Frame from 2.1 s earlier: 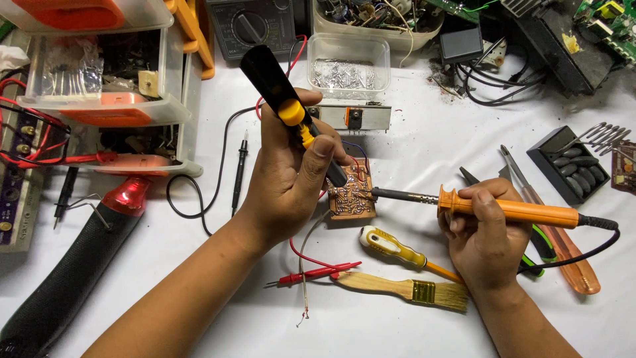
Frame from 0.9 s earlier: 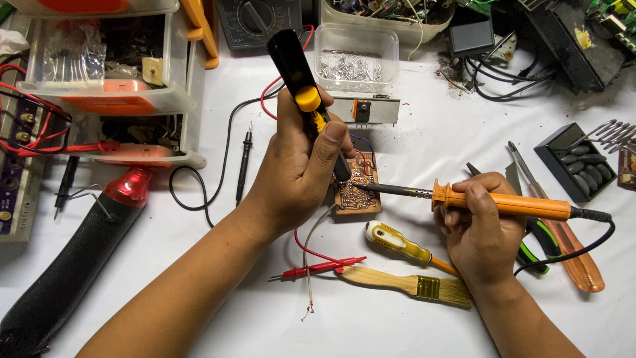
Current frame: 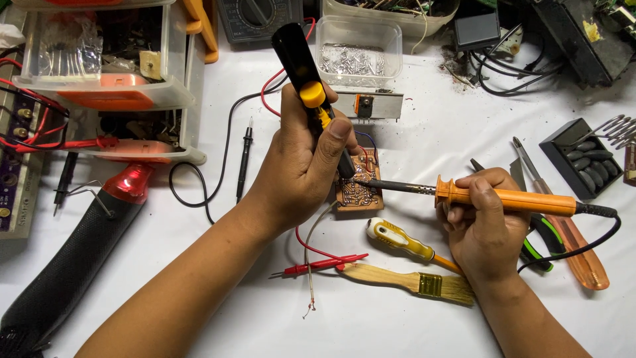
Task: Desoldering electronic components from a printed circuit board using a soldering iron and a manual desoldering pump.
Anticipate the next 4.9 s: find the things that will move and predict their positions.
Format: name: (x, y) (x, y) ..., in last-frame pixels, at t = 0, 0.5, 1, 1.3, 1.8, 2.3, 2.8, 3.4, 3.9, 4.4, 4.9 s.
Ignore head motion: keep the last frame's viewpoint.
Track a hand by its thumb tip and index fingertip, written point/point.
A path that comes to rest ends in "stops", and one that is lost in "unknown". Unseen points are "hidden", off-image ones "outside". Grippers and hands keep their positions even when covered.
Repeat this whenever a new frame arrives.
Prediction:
black and yellow desoldering pump: (317, 104) (325, 112) (303, 104) (273, 84) outside outside (302, 121) (314, 126) (316, 125) (316, 125) (325, 130)
left hand: (342, 121)/(336, 102) (349, 128)/(342, 108) (324, 115)/(322, 88) (284, 92)/(288, 63) outside outside (331, 143)/(324, 109) (336, 147)/(339, 124) (338, 146)/(339, 119) (342, 146)/(338, 103) (350, 153)/(345, 125)

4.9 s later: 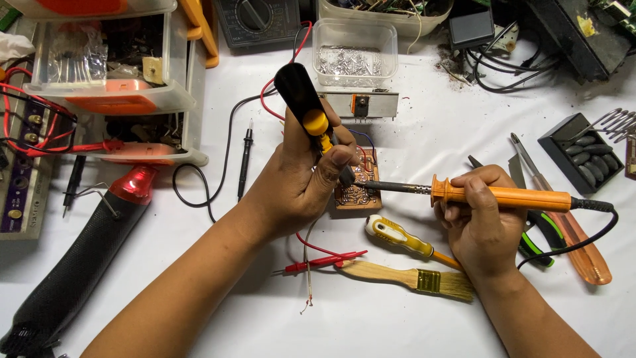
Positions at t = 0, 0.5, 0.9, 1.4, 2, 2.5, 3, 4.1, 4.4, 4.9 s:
black and yellow desoldering pump: (319, 129) (301, 123) outside outside outside (267, 72) (300, 122) (312, 127) (312, 128) (319, 132)
orange soldering iron: (470, 194) (485, 191) (483, 192) (482, 193) (483, 195) (478, 195) (472, 197) stops
left hand: (343, 151)/(339, 124) (322, 137)/(322, 112) outside outside outside (296, 99)/(291, 64) (321, 145)/(329, 125) (333, 148)/(341, 129) (335, 149)/(343, 135) (342, 151)/(346, 140)
right hand: (473, 178)/(461, 187) (491, 175)/(477, 185) (491, 177)/(477, 185) (491, 179)/(475, 190) (491, 180)/(476, 190) (485, 180)/(471, 191) (476, 182)/(464, 192) stops

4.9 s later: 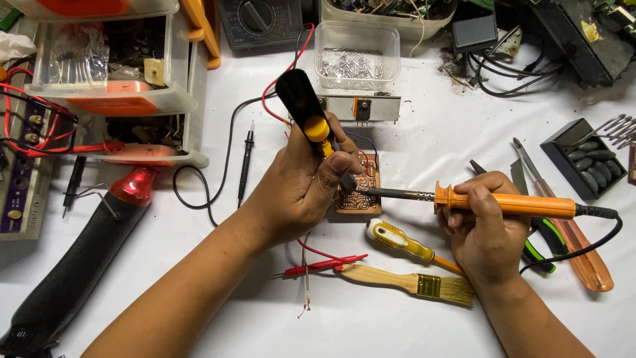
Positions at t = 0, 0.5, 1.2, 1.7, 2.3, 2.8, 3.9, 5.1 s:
black and yellow desoldering pump: (320, 136) (318, 140) outside outside outside outside outside (316, 133)
orange soldering iron: (473, 201) (477, 200) (489, 198) (488, 200) stops
left hand: (343, 156)/(348, 145) (338, 153)/(345, 145) outside outside outside outside outside (335, 154)/(342, 134)
right hand: (478, 186)/(464, 195) (482, 184)/(469, 193) (498, 181)/(483, 190) (497, 185)/(482, 196) (494, 187)/(481, 197) stops

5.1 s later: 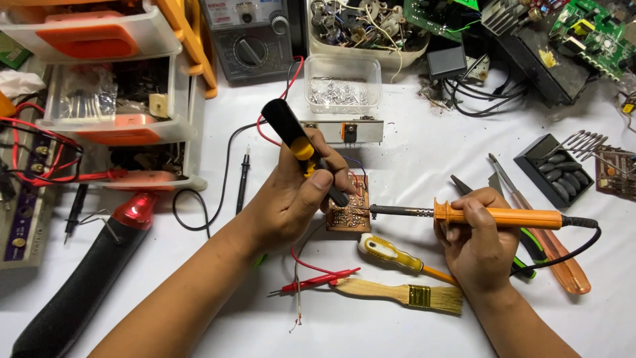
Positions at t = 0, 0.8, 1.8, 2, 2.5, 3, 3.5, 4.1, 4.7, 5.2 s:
black and yellow desoldering pump: (306, 157) (303, 149) (323, 165) (326, 163) (323, 161) (312, 158) (318, 157) stops
orange soldering iron: (467, 215) (469, 216) (477, 218) (477, 219) (481, 216) (483, 214) (478, 211) stops
left hand: (323, 175)/(329, 157) (321, 171)/(324, 139) (338, 189)/(345, 167) (339, 186)/(348, 159) (338, 184)/(343, 154) (331, 182)/(331, 157) (338, 179)/(335, 157) (341, 179)/(341, 156) stops
right hand: (469, 202)/(460, 212) (471, 202)/(463, 213) (479, 205)/(473, 217) (478, 204)/(470, 217) (484, 201)/(476, 214) (485, 200)/(480, 213) (481, 197)/(472, 207) (480, 196)/(471, 205) stops

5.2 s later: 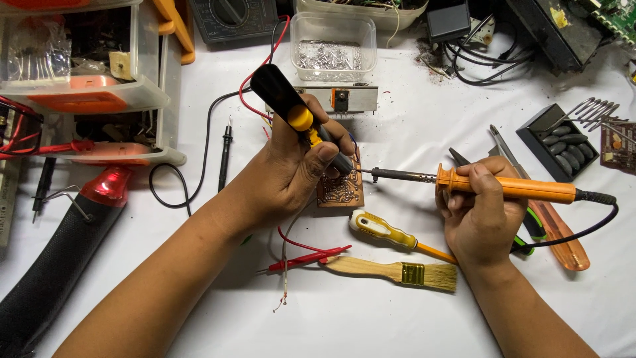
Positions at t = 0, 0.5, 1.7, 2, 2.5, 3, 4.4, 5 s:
black and yellow desoldering pump: (306, 125) (306, 124) (281, 104) outside outside outside (330, 111) (334, 108)
left hand: (328, 147)/(328, 122) (328, 146)/(327, 122) (306, 125)/(301, 88) outside outside outside (358, 132)/(352, 112) (361, 127)/(355, 104)

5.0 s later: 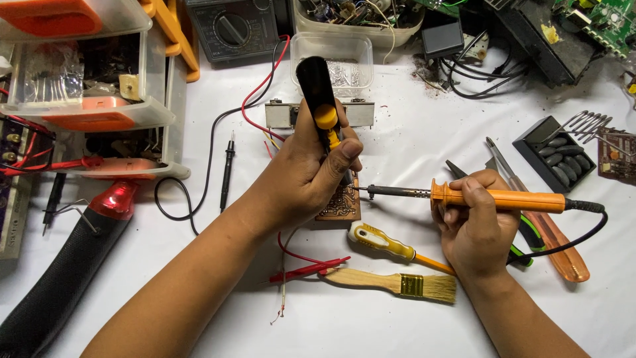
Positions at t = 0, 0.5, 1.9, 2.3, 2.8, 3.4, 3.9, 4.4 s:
black and yellow desoldering pump: (329, 126) (328, 124) (325, 122) (326, 124) (332, 128) (276, 64) outside outside
left hand: (355, 144)/(350, 121) (354, 142)/(348, 118) (350, 139)/(345, 120) (351, 143)/(346, 123) (355, 147)/(351, 128) (265, 56)/(296, 52) outside outside
right hand: (470, 181)/(459, 192) (470, 181)/(460, 191) (470, 181)/(460, 190) (472, 180)/(462, 191) (471, 180)/(460, 190) (483, 178)/(472, 190) stops

